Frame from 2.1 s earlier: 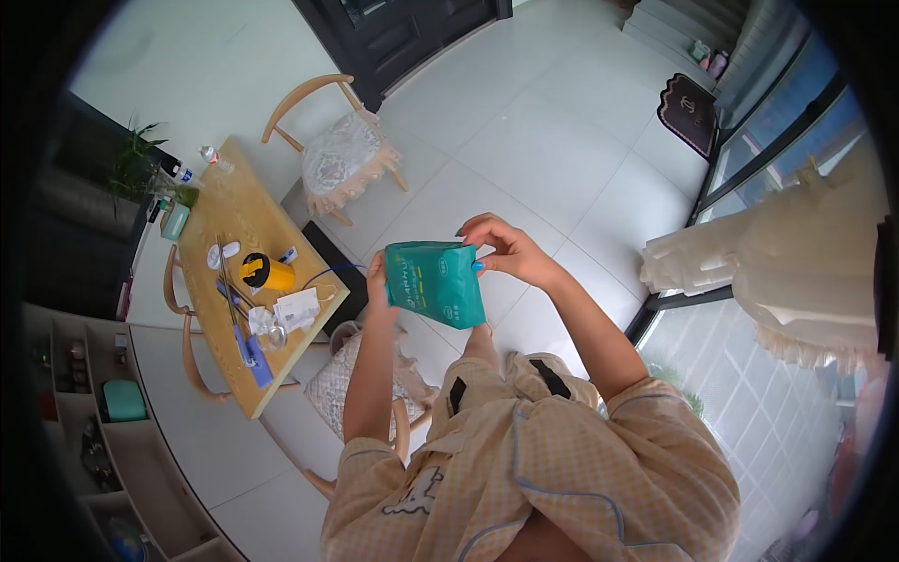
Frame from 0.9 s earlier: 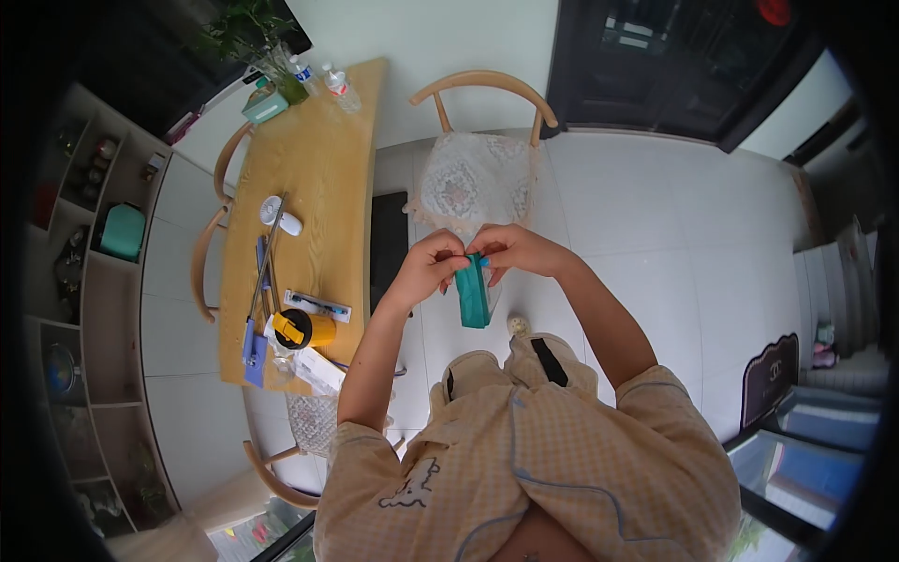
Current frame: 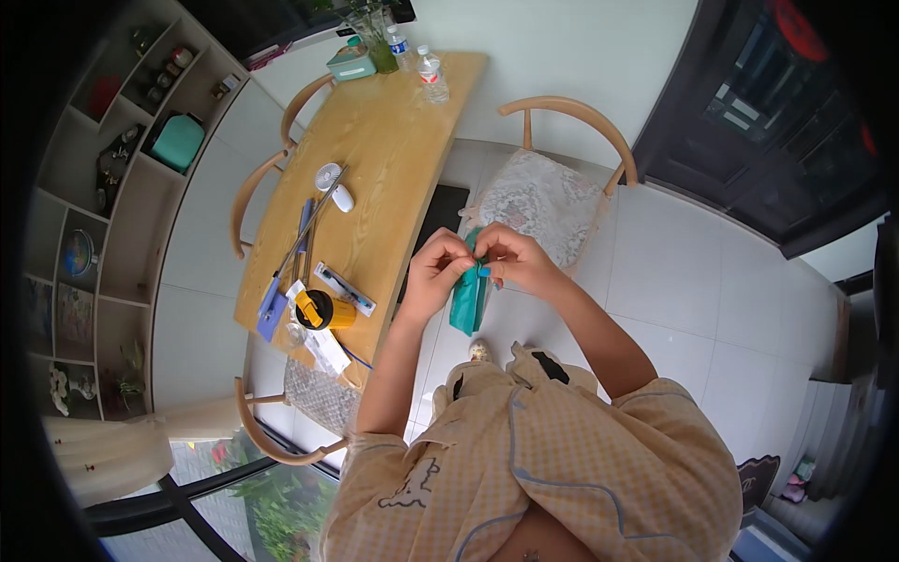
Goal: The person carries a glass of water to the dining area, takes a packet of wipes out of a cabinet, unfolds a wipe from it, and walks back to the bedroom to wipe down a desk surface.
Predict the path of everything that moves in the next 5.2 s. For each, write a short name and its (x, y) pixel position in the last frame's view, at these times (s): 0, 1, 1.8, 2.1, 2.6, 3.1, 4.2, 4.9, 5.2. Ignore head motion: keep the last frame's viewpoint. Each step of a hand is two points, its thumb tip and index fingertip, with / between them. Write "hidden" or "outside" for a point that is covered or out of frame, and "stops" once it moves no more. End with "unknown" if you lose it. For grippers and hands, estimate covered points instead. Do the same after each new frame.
teal packet of wipes: (468, 296) (453, 259) (463, 309) (457, 315) (460, 285) (474, 285) (458, 238) (461, 220) (460, 224)
left hand: (470, 258)/(465, 260) (454, 245)/(449, 248) (460, 280)/(449, 275) (455, 286)/(443, 282) (453, 266)/(446, 251) (469, 278)/(461, 273) (473, 270)/(461, 273) (442, 247)/(437, 237) (440, 237)/(435, 235)
right hand: (484, 268)/(486, 259) (462, 253)/(475, 256) (457, 260)/(460, 274) (455, 254)/(457, 269) (455, 239)/(462, 252) (466, 233)/(471, 246) (465, 237)/(464, 247) (480, 238)/(471, 238) (472, 243)/(467, 239)

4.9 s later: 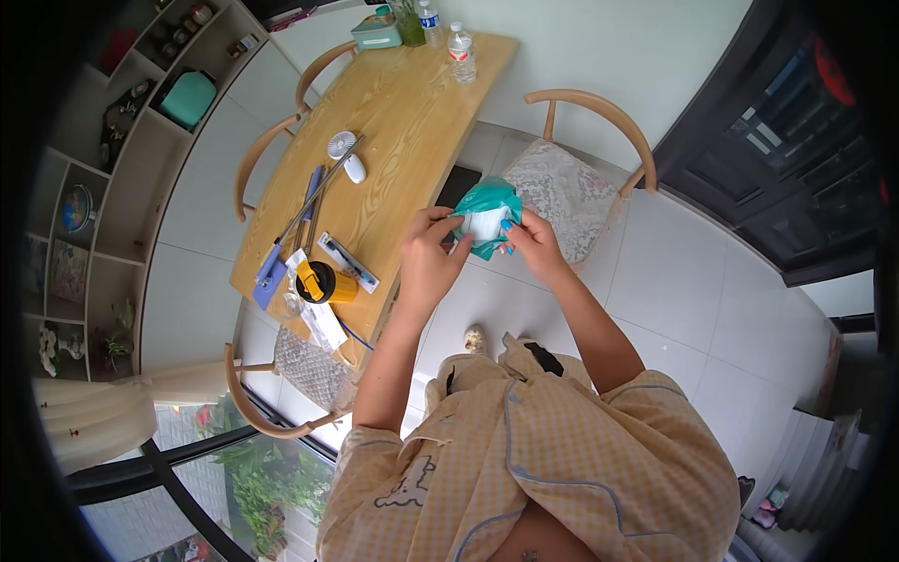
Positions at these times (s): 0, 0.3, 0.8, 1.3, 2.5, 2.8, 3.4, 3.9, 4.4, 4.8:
teal packet of wipes: (489, 207) (483, 206) (486, 244) (521, 246) (488, 163) (343, 106) (287, 136) (282, 130) stops
white wipe: (485, 223) (485, 223) (474, 233) (434, 238) (519, 241) (458, 201) (377, 182) (385, 202) (376, 187) (369, 179)
left hand: (465, 233)/(461, 222) (462, 222)/(457, 218) (460, 228)/(465, 228) (371, 229)/(378, 225) (503, 271)/(505, 254) (448, 221)/(442, 207) (382, 203)/(373, 194) (374, 203)/(371, 202) (344, 208)/(341, 215) (385, 182)/(353, 188)
right hand: (505, 228)/(495, 226) (495, 232)/(490, 227) (491, 238)/(495, 212) (518, 239)/(521, 216) (522, 212)/(524, 192) (470, 159)/(467, 146) (391, 166)/(382, 156) (385, 188)/(367, 187) (372, 179)/(367, 182) (366, 176)/(361, 181)

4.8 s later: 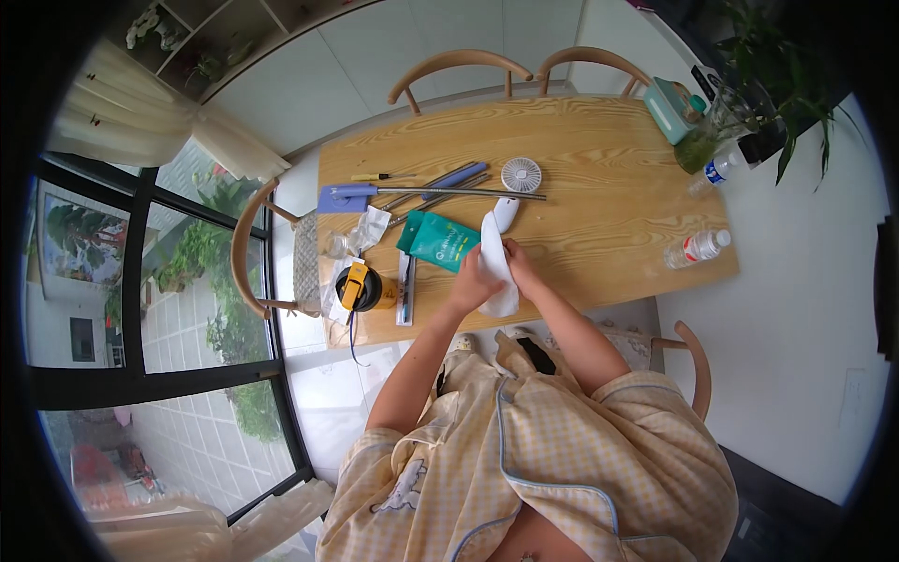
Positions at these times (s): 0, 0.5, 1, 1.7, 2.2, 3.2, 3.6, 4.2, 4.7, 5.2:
white wipe: (496, 263) (499, 265) (483, 256) (490, 256) (408, 259) (400, 354) (406, 353) (360, 382) (325, 531) outside
white wipe: hidden hidden hidden hidden (484, 238) (444, 235) (433, 253) (445, 251) (445, 251) hidden
left hand: (502, 282)/(477, 245) (477, 264)/(473, 265) (455, 251)/(447, 252) (480, 259)/(475, 255) (358, 249)/(360, 243) (356, 339)/(358, 336) (399, 314)/(384, 305) (333, 373)/(334, 366) (339, 558)/(333, 551) outside
right hand: (499, 248)/(493, 243) (511, 246)/(507, 237) (508, 248)/(503, 240) (502, 249)/(495, 247) (524, 224)/(517, 229) (445, 250)/(441, 234) (406, 225)/(399, 221) (347, 379)/(313, 361) (296, 514)/(300, 518) outside

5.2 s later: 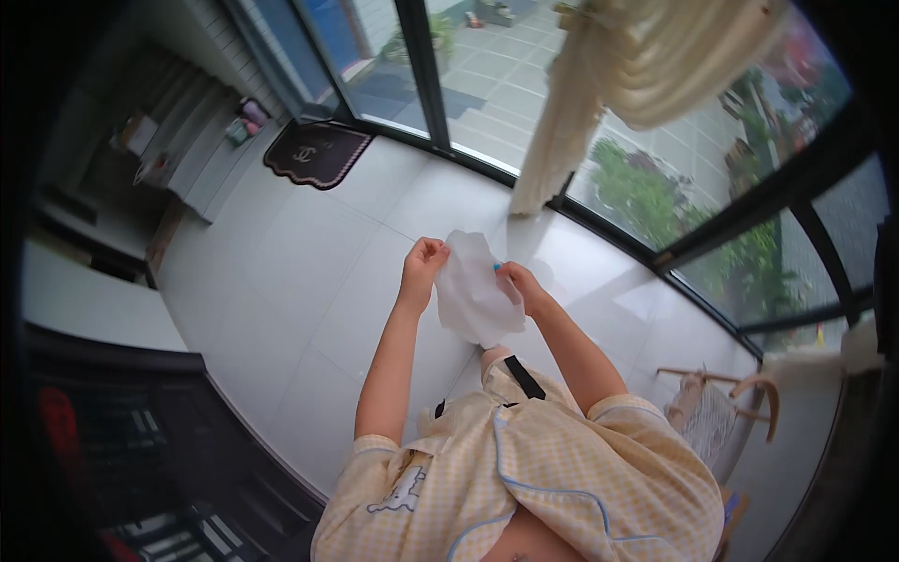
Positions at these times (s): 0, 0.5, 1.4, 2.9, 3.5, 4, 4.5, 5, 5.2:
white wipe: (476, 291) (337, 215) (221, 147) (136, 190) (115, 226) (102, 241) (90, 259) (88, 270) (86, 277)
left hand: (445, 250)/(442, 253) (311, 199)/(311, 204) (214, 154)/(211, 153) (132, 196)/(134, 200) (111, 232)/(110, 234) (97, 245)/(97, 246) (89, 262)/(88, 263) (84, 273)/(86, 274) (85, 280)/(86, 282)
right hand: (499, 269)/(484, 272) (357, 202)/(345, 209) (224, 131)/(223, 130) (135, 183)/(135, 185) (117, 219)/(117, 219) (104, 234)/(104, 236) (96, 255)/(95, 258) (86, 271)/(88, 272) (83, 278)/(84, 280)

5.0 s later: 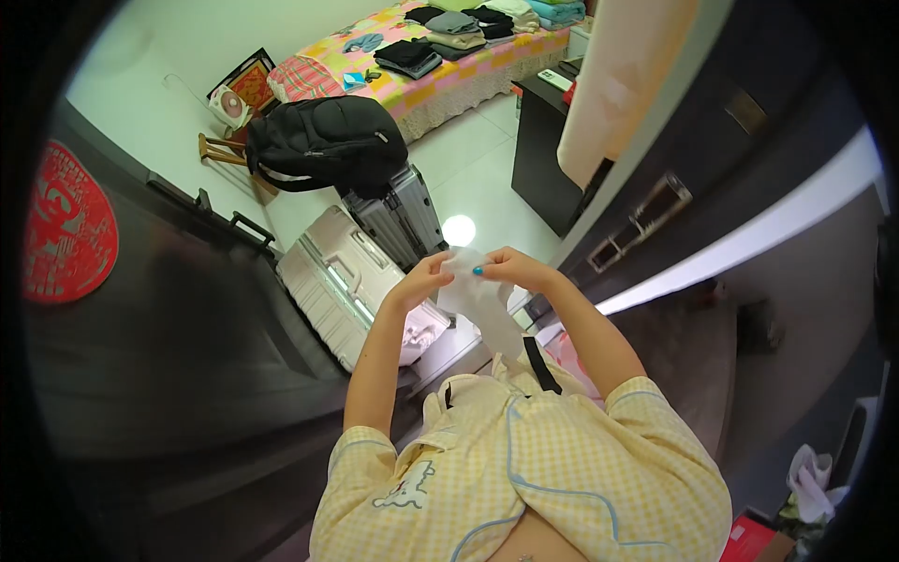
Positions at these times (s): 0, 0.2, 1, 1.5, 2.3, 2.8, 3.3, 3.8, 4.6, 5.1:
white wipe: (478, 296) (472, 211) (520, 127) (494, 51) (491, 18) (522, 7) (546, 17) (579, 52) (607, 74) (638, 67)
left hand: (455, 274)/(465, 258) (450, 208)/(459, 194) (498, 116)/(504, 122) (469, 39)/(472, 45) (473, 9)/(473, 7) (523, 4)/(527, 6) (554, 15)/(551, 18) (585, 43)/(591, 44) (584, 73)/(598, 78) (620, 66)/(634, 70)
right hand: (478, 275)/(473, 278) (477, 167)/(466, 176) (544, 115)/(538, 116) (525, 56)/(520, 57) (510, 22)/(512, 21) (530, 6)/(529, 7) (559, 18)/(558, 23) (583, 62)/(583, 69) (580, 68)/(595, 72) (611, 59)/(629, 67)

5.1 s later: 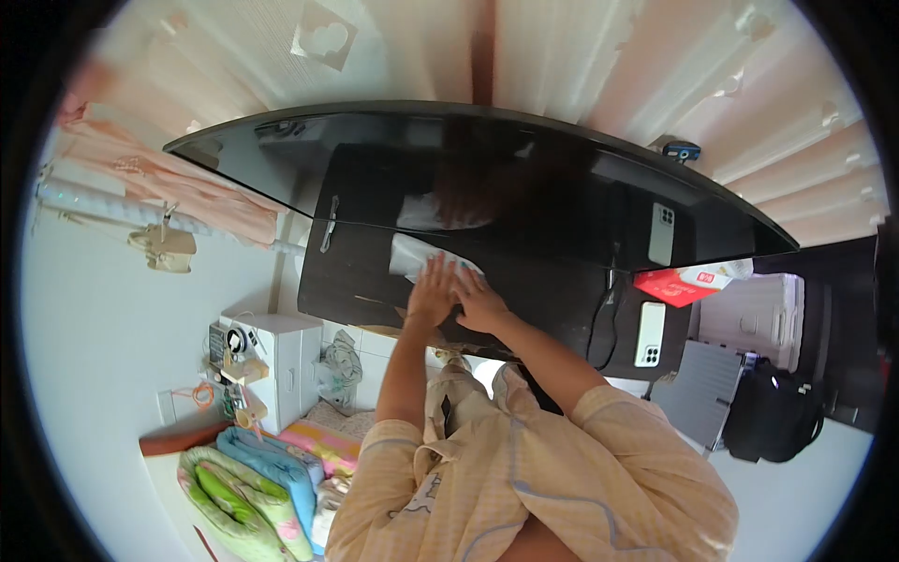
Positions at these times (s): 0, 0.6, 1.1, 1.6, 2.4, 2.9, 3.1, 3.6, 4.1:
white wipe: (428, 261) (385, 262) (561, 269) (506, 265) (510, 303) (553, 329) (543, 321) (436, 270) (353, 239)
left hand: (456, 294)/(456, 263) (405, 291)/(400, 257) (567, 292)/(580, 268) (509, 289)/(517, 267) (511, 343)/(525, 319) (558, 353)/(571, 330) (545, 345)/(557, 321) (429, 298)/(435, 270) (353, 267)/(350, 241)
right hand: (461, 316)/(459, 275) (407, 292)/(409, 267) (567, 297)/(579, 276) (532, 302)/(530, 278) (543, 344)/(537, 322) (573, 367)/(575, 329) unknown

